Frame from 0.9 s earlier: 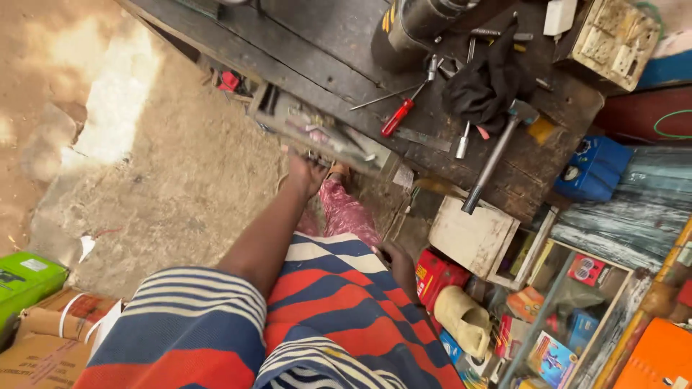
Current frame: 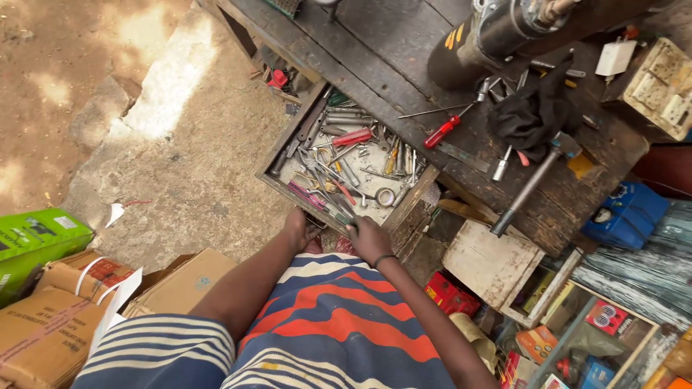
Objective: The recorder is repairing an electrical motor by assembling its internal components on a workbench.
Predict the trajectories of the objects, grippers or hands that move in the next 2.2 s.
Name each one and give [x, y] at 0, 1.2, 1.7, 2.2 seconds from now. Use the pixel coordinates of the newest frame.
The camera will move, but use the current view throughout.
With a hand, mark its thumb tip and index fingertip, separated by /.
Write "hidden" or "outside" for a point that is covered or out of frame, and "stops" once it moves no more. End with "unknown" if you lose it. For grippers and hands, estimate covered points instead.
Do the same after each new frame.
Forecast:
wooden tool drawer: [346, 168] [343, 181] stops
left hand: [306, 205]/[318, 207] [308, 226]/[310, 227] stops
right hand: [349, 227]/[353, 225] [381, 261]/[376, 257] [363, 187]/[358, 170] [357, 162]/[353, 149]

